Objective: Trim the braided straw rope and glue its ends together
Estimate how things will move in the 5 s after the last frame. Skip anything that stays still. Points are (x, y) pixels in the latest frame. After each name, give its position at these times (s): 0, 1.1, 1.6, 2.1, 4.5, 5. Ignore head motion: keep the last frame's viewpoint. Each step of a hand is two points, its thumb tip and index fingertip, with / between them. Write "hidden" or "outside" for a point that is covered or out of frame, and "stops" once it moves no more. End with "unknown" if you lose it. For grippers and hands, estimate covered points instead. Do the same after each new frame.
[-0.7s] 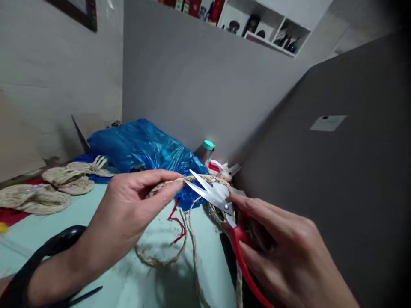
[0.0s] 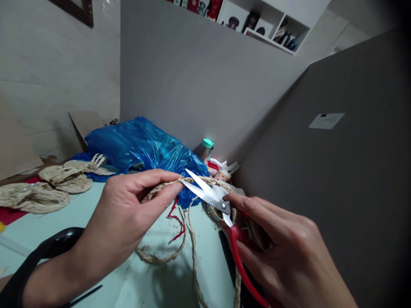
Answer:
red-handled scissors: (229, 218) (237, 194) (239, 187) (233, 195) (226, 238) (247, 208)
braided straw rope: (189, 181) (197, 185) (203, 201) (205, 202) (199, 227) (198, 205)
right hand: (238, 225)/(223, 209) (225, 203)/(230, 184) (221, 199)/(229, 181) (214, 221)/(222, 190) (206, 271)/(205, 227) (219, 231)/(224, 196)

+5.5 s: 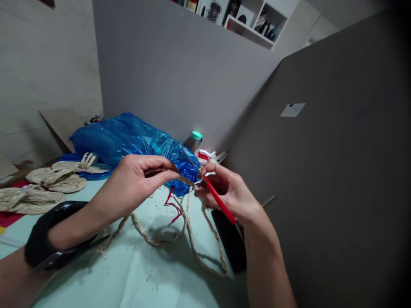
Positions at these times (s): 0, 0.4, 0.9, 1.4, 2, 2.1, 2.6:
red-handled scissors: (208, 182) (218, 148) (201, 140) (199, 201) (188, 207) (189, 207) (193, 206)
braided straw rope: (187, 182) (192, 173) (186, 175) (170, 203) (177, 212) (179, 210) (177, 213)
left hand: (182, 175)/(182, 177) (190, 181)/(189, 192) (186, 184)/(189, 190) (164, 217)/(165, 224) (174, 223)/(169, 238) (175, 225)/(170, 238) (171, 225)/(163, 240)
right hand: (196, 194)/(202, 178) (219, 157)/(216, 149) (202, 149)/(200, 141) (188, 196)/(195, 192) (173, 216)/(185, 201) (174, 215)/(186, 200) (177, 214)/(188, 199)

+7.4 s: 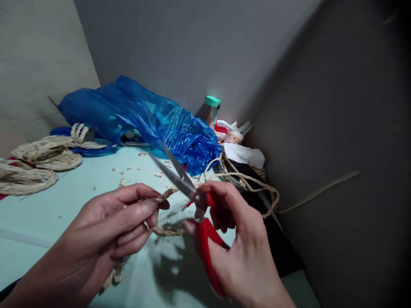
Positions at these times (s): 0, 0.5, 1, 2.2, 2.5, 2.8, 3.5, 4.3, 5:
braided straw rope: (170, 193) (179, 166) (178, 172) (179, 174) (177, 171) (176, 170) (175, 192) (180, 218) (171, 187)
left hand: (162, 204)/(161, 200) (151, 196)/(154, 180) (153, 205)/(150, 187) (160, 204)/(161, 187) (160, 202)/(162, 189) (161, 203)/(152, 191) (159, 203)/(157, 201) (177, 224)/(173, 217) (168, 208)/(163, 193)
right hand: (191, 221)/(197, 200) (199, 222)/(199, 187) (212, 206)/(199, 191) (199, 216)/(198, 190) (201, 212)/(201, 189) (203, 210)/(200, 190) (189, 208)/(189, 206) (189, 224)/(194, 199) (203, 216)/(202, 198)

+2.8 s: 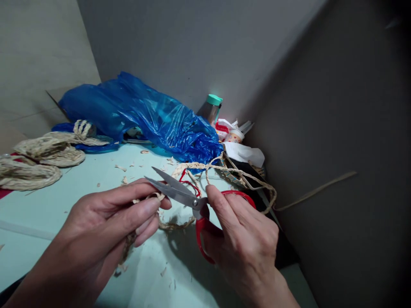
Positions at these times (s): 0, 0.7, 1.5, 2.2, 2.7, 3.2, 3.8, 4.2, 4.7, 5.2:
red-handled scissors: (199, 207) (210, 204) (198, 202) (209, 201) (199, 205) (228, 191) (249, 185) (239, 185) (200, 206) (193, 208)
braided straw rope: (182, 169) (180, 189) (185, 214) (177, 184) (179, 170) (190, 201) (200, 205) (200, 202) (185, 168) (175, 171)
left hand: (168, 200)/(160, 188) (166, 200)/(163, 198) (183, 220)/(178, 213) (175, 204)/(169, 190) (164, 201)/(163, 187) (184, 213)/(173, 200) (175, 208)/(181, 204) (182, 218)/(181, 211) (157, 194)/(163, 187) (162, 196)/(163, 193)
right hand: (207, 206)/(204, 188) (193, 205)/(193, 203) (193, 220)/(200, 196) (207, 212)/(207, 195) (209, 210)/(200, 189) (201, 195)/(208, 185) (218, 193)/(236, 170) (210, 193)/(224, 171) (201, 220)/(201, 193) (202, 217)/(194, 193)

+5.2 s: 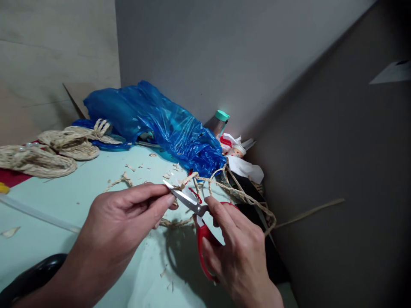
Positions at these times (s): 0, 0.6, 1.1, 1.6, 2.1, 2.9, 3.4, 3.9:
red-handled scissors: (200, 214) (198, 215) (198, 216) (231, 197) (247, 200) (239, 204) (253, 197) (232, 203)
braided straw rope: (190, 178) (190, 181) (190, 181) (197, 204) (207, 216) (203, 218) (210, 210) (196, 186)
left hand: (177, 199)/(178, 197) (176, 198)/(176, 195) (179, 198)/(178, 195) (189, 209)/(197, 209) (196, 225)/(193, 218) (193, 230)/(195, 234) (191, 224)/(187, 219) (180, 202)/(177, 194)
right hand: (207, 223)/(203, 200) (206, 224)/(197, 208) (207, 226)/(197, 216) (210, 200)/(216, 188) (220, 200)/(238, 190) (210, 204)/(234, 196) (229, 194)/(246, 191) (212, 204)/(220, 192)

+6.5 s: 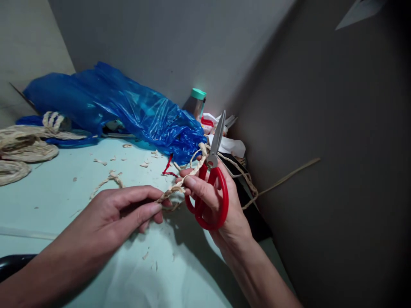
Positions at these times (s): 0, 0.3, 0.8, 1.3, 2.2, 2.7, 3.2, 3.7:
red-handled scissors: (212, 167) (214, 167) (190, 185) (179, 192) (174, 192) (174, 191) (185, 182) (176, 190)
braided straw rope: (180, 184) (180, 186) (155, 174) (164, 163) (163, 166) (160, 165) (152, 170) (160, 153)
left hand: (163, 204)/(171, 209) (160, 202)/(166, 194) (149, 188)/(151, 177) (143, 184)/(149, 171) (142, 183)/(147, 172) (144, 184)/(144, 173) (146, 183)/(147, 169) (138, 181)/(137, 168)
right hand: (184, 177)/(201, 160) (183, 177)/(200, 162) (176, 202)/(184, 184) (177, 209)/(175, 190) (172, 206)/(170, 179) (178, 205)/(174, 171) (195, 192)/(186, 174) (177, 201)/(175, 174)

